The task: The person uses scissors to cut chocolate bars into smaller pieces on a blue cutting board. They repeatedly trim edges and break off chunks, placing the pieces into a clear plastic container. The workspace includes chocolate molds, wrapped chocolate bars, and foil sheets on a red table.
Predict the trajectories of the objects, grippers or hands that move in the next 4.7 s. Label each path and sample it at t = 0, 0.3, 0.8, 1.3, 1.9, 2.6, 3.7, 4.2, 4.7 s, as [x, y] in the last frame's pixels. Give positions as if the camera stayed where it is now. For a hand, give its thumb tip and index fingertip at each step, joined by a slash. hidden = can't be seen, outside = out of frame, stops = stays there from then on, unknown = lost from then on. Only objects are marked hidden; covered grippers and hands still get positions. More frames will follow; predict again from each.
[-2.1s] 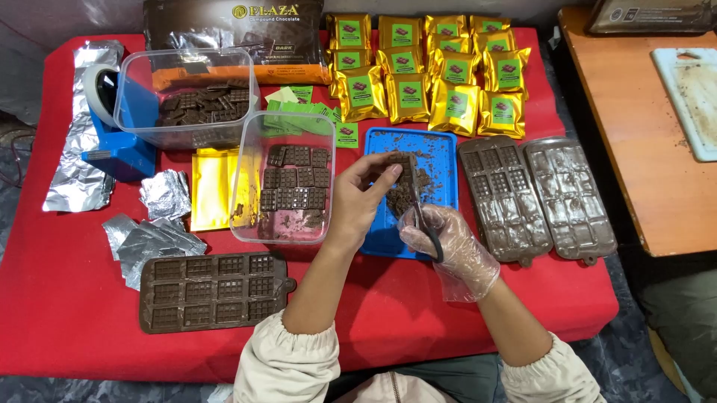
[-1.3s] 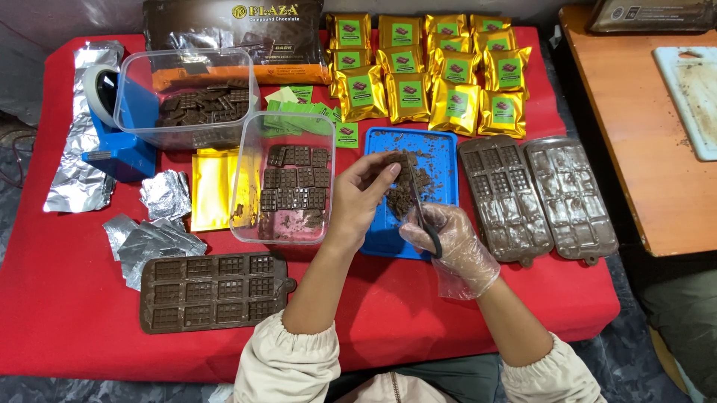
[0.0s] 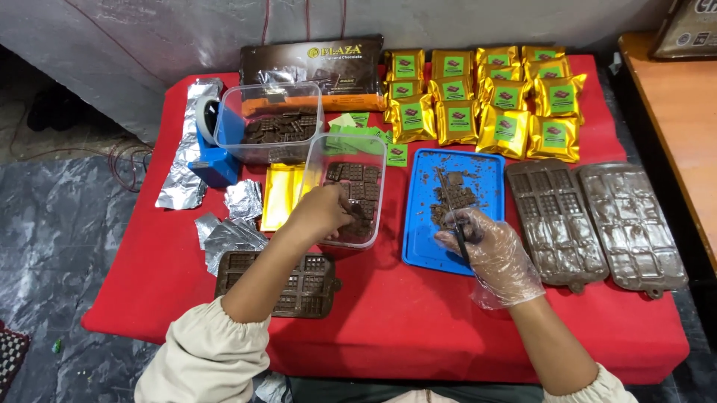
black-handled scissors: [456, 224] [447, 220] [468, 240] [476, 260] [482, 271] stops
small chocolate bar: [356, 213] [359, 216] [360, 223] [363, 226] stops
brown silicone chocolate mold: [557, 223] [557, 223] [557, 223] [557, 223] [550, 222] [551, 227] [477, 198] [474, 206] [469, 205]
left hand: [350, 222]/[347, 212] [365, 228]/[362, 221] [363, 227]/[365, 222] [405, 189]/[395, 201] [473, 204]/[471, 209] [486, 211]/[494, 197] [485, 202]/[477, 197] [483, 201]/[479, 195] [478, 197]/[473, 187]
right hand: [432, 237]/[443, 221] [433, 242]/[448, 227] [481, 272]/[476, 241] [478, 294]/[488, 273] [581, 249]/[597, 233] [566, 229]/[584, 214] [525, 185]/[526, 188] [521, 187]/[522, 190] [519, 178]/[515, 179]

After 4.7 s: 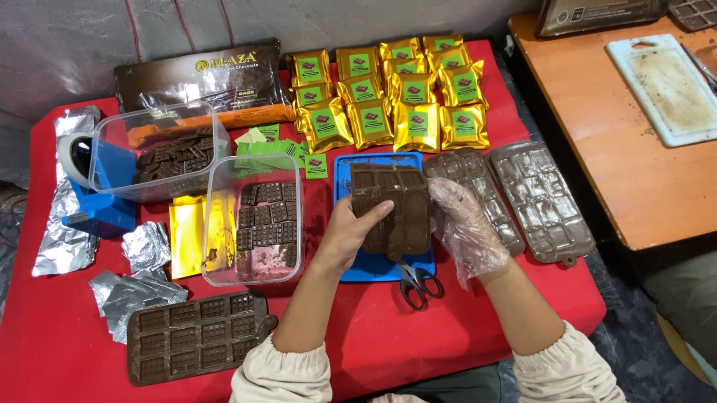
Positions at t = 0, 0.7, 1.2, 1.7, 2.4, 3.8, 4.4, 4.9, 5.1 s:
brown silicone chocolate mold: [391, 208] [377, 195] [376, 196] [379, 201] [380, 202] [380, 191] [430, 200] [472, 210] [469, 206]
small chocolate bar: hidden hidden hidden hidden hidden hidden [381, 202] [365, 204] [370, 206]
left hand: [393, 203]/[389, 192] [376, 190]/[372, 180] [376, 190]/[371, 181] [375, 191]/[373, 182] [379, 193]/[374, 183] [384, 199]/[386, 191] [386, 199]/[392, 183] [381, 198]/[379, 200] [387, 200]/[387, 201]
right hand: [427, 179]/[423, 180] [410, 209]/[406, 194] [408, 204]/[400, 191] [406, 207]/[398, 197] [410, 206]/[401, 186] [429, 182]/[428, 175] [466, 184]/[465, 177] [501, 192]/[501, 187] [451, 203]/[450, 204]

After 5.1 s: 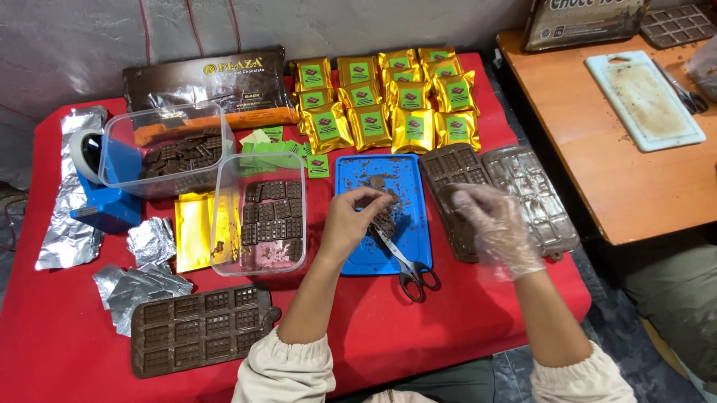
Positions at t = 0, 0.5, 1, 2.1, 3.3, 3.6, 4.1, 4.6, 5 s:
black-handled scissors: [408, 268] [408, 268] [408, 268] [404, 264] [399, 235] stops
small chocolate bar: [373, 200] [391, 183] [395, 190] [380, 185] [376, 180] [381, 184] stops
left hand: [389, 194]/[389, 197] [376, 198]/[382, 182] [376, 202]/[386, 183] [376, 190]/[377, 185] [374, 185]/[370, 180] [378, 187]/[375, 182] [381, 191]/[377, 185] stops
right hand: [449, 197]/[448, 199] [391, 185]/[398, 182] [390, 190]/[399, 190] [412, 285]/[410, 254] [380, 249]/[387, 233] [380, 246]/[387, 233] stops

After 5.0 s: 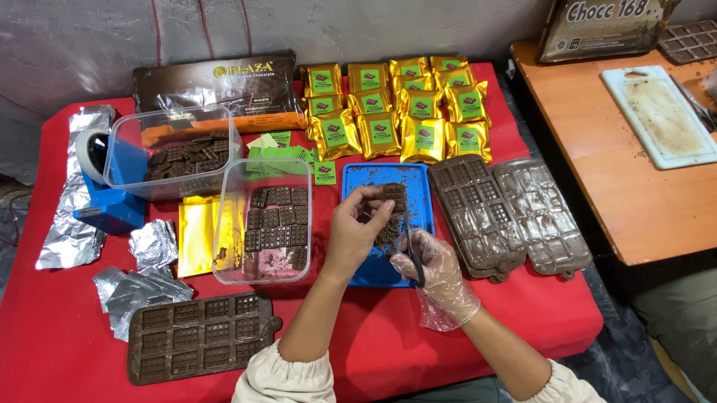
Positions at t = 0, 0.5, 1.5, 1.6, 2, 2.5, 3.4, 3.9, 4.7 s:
small chocolate bar: [393, 197] [381, 194] [390, 202] [390, 202] [390, 202] [389, 201] [377, 194] [385, 195] [388, 198]
left hand: [391, 202]/[386, 195] [376, 197]/[380, 193] [390, 198]/[390, 198] [389, 198]/[390, 200] [391, 200]/[389, 201] [390, 199]/[389, 201] [382, 198]/[380, 198] [390, 199]/[386, 196] [394, 202]/[389, 201]

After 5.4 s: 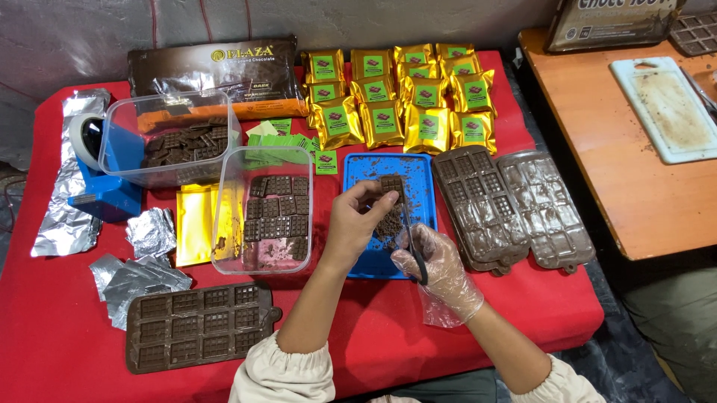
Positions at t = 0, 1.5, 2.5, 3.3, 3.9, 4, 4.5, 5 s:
small chocolate bar: [391, 188] [383, 185] [392, 193] [394, 195] [394, 195] [392, 195] [376, 189] [389, 188]

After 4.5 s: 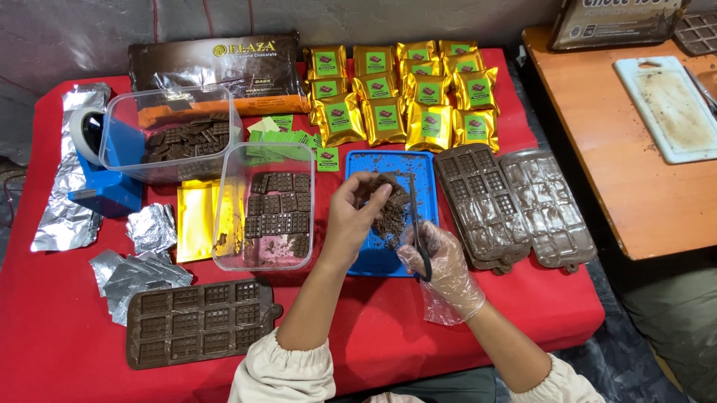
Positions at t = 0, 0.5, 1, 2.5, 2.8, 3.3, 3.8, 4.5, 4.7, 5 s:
small chocolate bar: [379, 187] [392, 186] [395, 188] [398, 192] [398, 193] [398, 192] [383, 184] [396, 193] stops
left hand: [388, 186]/[385, 180] [397, 189]/[395, 183] [404, 192]/[400, 181] [404, 195]/[398, 190] [404, 196]/[399, 192] [401, 195]/[397, 189] [388, 184]/[387, 181] [400, 190]/[399, 187] stops

